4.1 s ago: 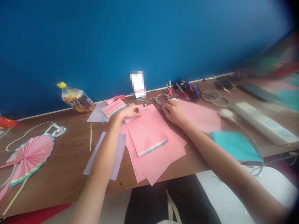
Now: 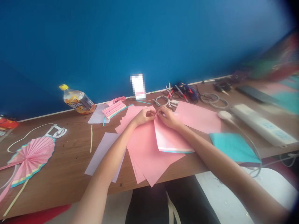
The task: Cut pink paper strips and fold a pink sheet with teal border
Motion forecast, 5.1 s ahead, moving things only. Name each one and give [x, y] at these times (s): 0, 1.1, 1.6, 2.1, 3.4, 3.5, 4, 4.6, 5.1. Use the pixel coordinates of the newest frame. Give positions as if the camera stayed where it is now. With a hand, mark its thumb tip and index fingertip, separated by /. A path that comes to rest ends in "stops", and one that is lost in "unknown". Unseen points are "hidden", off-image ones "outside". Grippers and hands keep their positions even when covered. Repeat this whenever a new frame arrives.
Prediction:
pink sheet with teal border: [171, 133] [171, 135] [172, 136] [167, 132] [161, 139] stops
white tape backing strip: hidden hidden hidden [158, 112] [146, 124] stops
right hand: [159, 113]/[159, 115] [160, 116]/[159, 117] [160, 114]/[158, 110] [163, 112]/[161, 106] [161, 117]/[158, 115] [161, 117]/[158, 116] [160, 118]/[153, 114] stops

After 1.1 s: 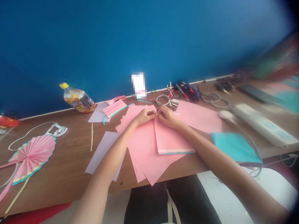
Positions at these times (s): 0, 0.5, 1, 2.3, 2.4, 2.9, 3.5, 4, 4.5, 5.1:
pink sheet with teal border: [172, 134] [172, 135] [167, 131] [162, 138] stops
white tape backing strip: hidden hidden [158, 111] [146, 123] stops
right hand: [160, 115]/[160, 116] [161, 113]/[158, 109] [164, 111]/[161, 105] [162, 116]/[158, 114] [161, 117]/[158, 115] [161, 118]/[153, 113] stops

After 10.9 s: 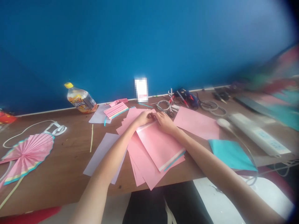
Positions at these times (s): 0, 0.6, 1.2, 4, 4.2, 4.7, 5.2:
pink sheet with teal border: [160, 143] [160, 143] [160, 143] [154, 143] [153, 143] [154, 141] [154, 141]
left hand: [156, 119]/[156, 117] [158, 119]/[157, 117] [156, 117]/[156, 117] [152, 120]/[148, 121] [153, 118]/[149, 120] [153, 116]/[151, 120] [154, 116]/[153, 119]
right hand: [161, 122]/[152, 116] [162, 120]/[154, 115] [162, 122]/[153, 115] [168, 120]/[165, 116] [157, 117]/[156, 112] [155, 119]/[150, 115] [155, 118]/[150, 114]

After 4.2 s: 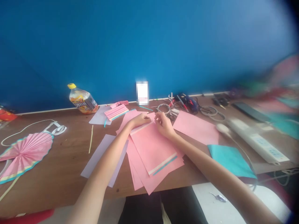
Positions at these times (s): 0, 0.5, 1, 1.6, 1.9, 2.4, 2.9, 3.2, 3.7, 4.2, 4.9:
white tape backing strip: [142, 128] [142, 127] [142, 127] [142, 127] [142, 127] [143, 126] [142, 125] [142, 125] [140, 131] [147, 110] hidden
right hand: [158, 120]/[157, 115] [156, 122]/[151, 118] [156, 121]/[151, 117] [156, 121]/[151, 117] [158, 121]/[154, 118] [157, 121]/[156, 122] [156, 122]/[156, 123] [156, 128]/[154, 128] [148, 142]/[146, 142] [156, 110]/[158, 111] [154, 107]/[153, 108]

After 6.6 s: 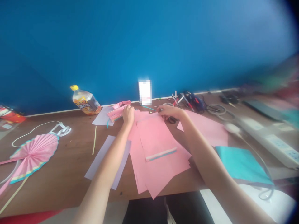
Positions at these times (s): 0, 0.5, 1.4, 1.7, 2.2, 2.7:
pink sheet with teal border: [156, 135] [154, 132] [161, 139] stops

